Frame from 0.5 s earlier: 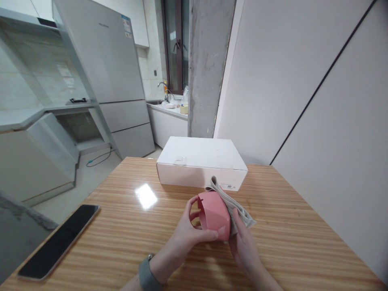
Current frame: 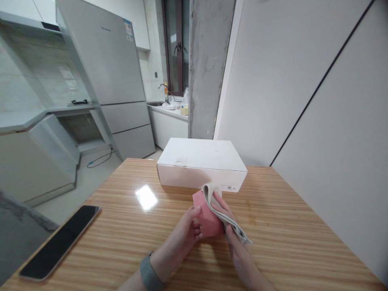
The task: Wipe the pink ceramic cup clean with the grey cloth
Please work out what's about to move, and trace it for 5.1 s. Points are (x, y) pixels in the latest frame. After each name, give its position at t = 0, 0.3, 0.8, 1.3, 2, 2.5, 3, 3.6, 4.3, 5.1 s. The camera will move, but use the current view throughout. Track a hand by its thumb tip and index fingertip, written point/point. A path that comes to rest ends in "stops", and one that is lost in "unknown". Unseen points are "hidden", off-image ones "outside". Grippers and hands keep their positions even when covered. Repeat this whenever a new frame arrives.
pink ceramic cup: (207, 214) (208, 215) (202, 209) (198, 204) (209, 216) (207, 214) (206, 212) (204, 210) (207, 212) (202, 204)
grey cloth: (226, 213) (226, 211) (223, 214) (230, 207) (228, 206) (226, 207) (227, 207) (228, 208) (230, 207) (229, 211)
left hand: (201, 208)/(206, 208) (203, 209)/(201, 199) (197, 203)/(204, 202) (183, 194)/(208, 206) (215, 228)/(198, 194) (208, 216)/(194, 196) (212, 225)/(200, 196) (219, 225)/(196, 194) (208, 215)/(200, 201) (212, 222)/(191, 187)
right hand: (225, 221)/(214, 208) (225, 216)/(215, 202) (223, 222)/(212, 208) (241, 199)/(229, 193) (229, 205)/(214, 198) (225, 210)/(212, 204) (229, 208)/(218, 204) (231, 202)/(217, 196) (233, 206)/(222, 199) (237, 200)/(222, 194)

